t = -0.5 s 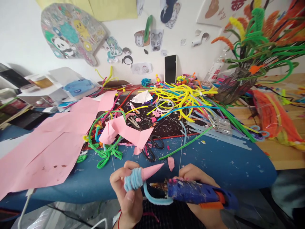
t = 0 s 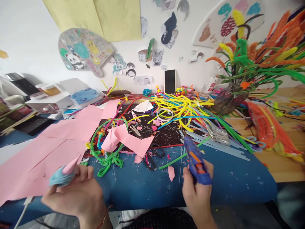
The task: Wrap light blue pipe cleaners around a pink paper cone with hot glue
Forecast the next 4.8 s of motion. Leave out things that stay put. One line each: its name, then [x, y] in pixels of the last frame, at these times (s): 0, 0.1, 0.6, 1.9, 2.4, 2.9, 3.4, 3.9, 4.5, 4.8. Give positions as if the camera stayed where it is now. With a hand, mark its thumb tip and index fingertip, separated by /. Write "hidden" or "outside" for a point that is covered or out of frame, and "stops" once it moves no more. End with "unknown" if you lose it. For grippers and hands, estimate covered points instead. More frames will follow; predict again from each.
pink paper cone: [68, 169] [101, 156] [151, 158] [170, 184] [162, 182] [158, 174] [172, 175] [172, 174] [171, 179] [169, 179]
light blue pipe cleaner: [60, 177] [92, 163] [140, 164] [157, 178] [154, 173] [153, 170] [164, 184] [167, 190] [167, 193] [167, 193]
blue hot glue gun: [196, 162] [172, 152] [160, 154] stops
left hand: [62, 177]/[73, 170] [88, 166]/[90, 162] [138, 168]/[134, 158] [147, 175]/[154, 169] [147, 167]/[153, 165] [148, 169]/[155, 165] [166, 199]/[158, 179] [173, 204]/[163, 183] [175, 211]/[171, 188] [175, 213]/[170, 190]
right hand: [185, 165]/[188, 161] [175, 161]/[177, 150] [175, 174]/[176, 161] [175, 170]/[171, 174] [172, 173]/[166, 177] [169, 174]/[163, 173] [173, 185]/[166, 178] [175, 203]/[165, 178] [173, 206]/[169, 182] [172, 206]/[166, 183]

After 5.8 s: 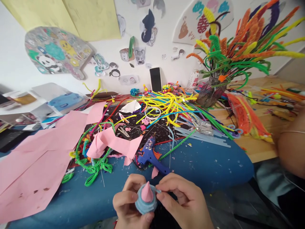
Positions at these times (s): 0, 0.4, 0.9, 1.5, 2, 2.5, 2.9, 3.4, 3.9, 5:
pink paper cone: [147, 193] [146, 193] [147, 191] [151, 193] [152, 200] [159, 206] [157, 201] [149, 162] [157, 168] [163, 163]
light blue pipe cleaner: [146, 204] [145, 202] [144, 199] [146, 198] [147, 199] [149, 208] [149, 199] [150, 176] [161, 182] [169, 174]
left hand: [152, 212]/[139, 200] [153, 212]/[139, 193] [153, 205]/[140, 193] [155, 205]/[147, 192] [159, 213]/[145, 201] [156, 217]/[152, 199] [148, 215]/[149, 181] [162, 185]/[144, 168] [162, 197]/[157, 186] [42, 193]/[75, 182]
right hand: [156, 193]/[153, 193] [155, 197]/[155, 197] [156, 194]/[152, 193] [154, 192]/[154, 194] [157, 203]/[156, 201] [162, 213]/[155, 202] [162, 211]/[159, 185] [162, 183]/[154, 169] [155, 183]/[158, 177] [164, 177]/[160, 175]

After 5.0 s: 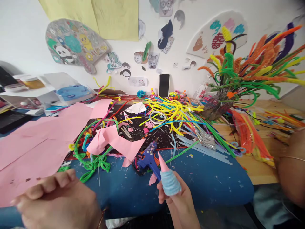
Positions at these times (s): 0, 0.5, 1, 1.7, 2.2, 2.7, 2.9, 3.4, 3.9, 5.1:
pink paper cone: [165, 170] [169, 169] [162, 174] [157, 171] [159, 173] [159, 180] [160, 182] [158, 194] [150, 186] [164, 190]
light blue pipe cleaner: [170, 183] [172, 181] [164, 189] [158, 185] [163, 187] [161, 196] [162, 199] [161, 212] [145, 200] [152, 196]
left hand: [40, 183]/[75, 176] [152, 189]/[156, 193] [156, 195]/[160, 188] [149, 190]/[153, 193] [157, 187]/[154, 185] [157, 193]/[155, 199] [161, 199]/[157, 200] [159, 207]/[153, 200] [149, 188]/[146, 185] [159, 195]/[157, 187]
right hand: [165, 185]/[160, 182] [167, 177]/[169, 177] [168, 190]/[170, 191] [164, 189]/[162, 188] [165, 184]/[169, 196] [160, 190]/[163, 198] [161, 192]/[165, 203] [163, 202]/[163, 209] [160, 213]/[158, 212] [164, 194]/[160, 189]

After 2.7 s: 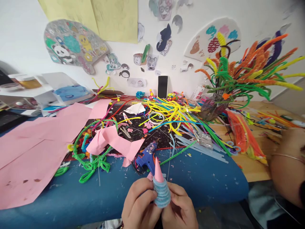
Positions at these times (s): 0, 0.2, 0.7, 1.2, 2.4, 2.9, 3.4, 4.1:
pink paper cone: [159, 178] [160, 180] [159, 191] [150, 183] [164, 187] [165, 187] [166, 191] [160, 180]
light blue pipe cleaner: [162, 193] [163, 196] [162, 209] [146, 197] [153, 193] [155, 187] [156, 188] [157, 174]
left hand: [158, 191]/[156, 196] [162, 196]/[158, 197] [160, 204]/[154, 197] [150, 186]/[147, 183] [159, 192]/[158, 185] [159, 189]/[161, 179] [160, 190]/[163, 180] [156, 181]/[163, 165]
right hand: [161, 188]/[163, 195] [161, 190]/[166, 200] [163, 199]/[164, 205] [161, 209]/[159, 208] [165, 190]/[161, 186] [167, 189]/[163, 178] [173, 193]/[161, 184] [163, 179]/[161, 175]

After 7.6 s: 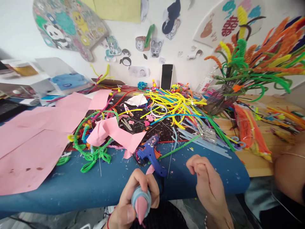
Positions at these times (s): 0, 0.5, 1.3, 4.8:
pink paper cone: [141, 205] [151, 195] [148, 180] [135, 160]
light blue pipe cleaner: [141, 195] [147, 193] [144, 183] [125, 157]
left hand: [127, 220]/[144, 193] [143, 203]/[150, 186] [141, 184]/[147, 172] [128, 156]/[129, 156]
right hand: [199, 163]/[194, 178] [157, 202]/[154, 187] [180, 174]/[177, 187] [189, 101]/[190, 98]

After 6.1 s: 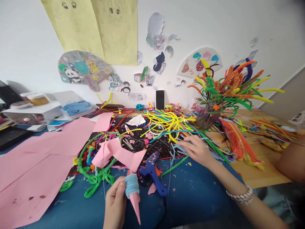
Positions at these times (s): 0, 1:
pink paper cone: [134, 198] [129, 185]
light blue pipe cleaner: [132, 185] [123, 176]
blue hot glue gun: [150, 169] [167, 170]
left hand: [124, 178]/[132, 190] [117, 176]/[125, 175]
right hand: [184, 144]/[177, 144] [172, 179]/[159, 181]

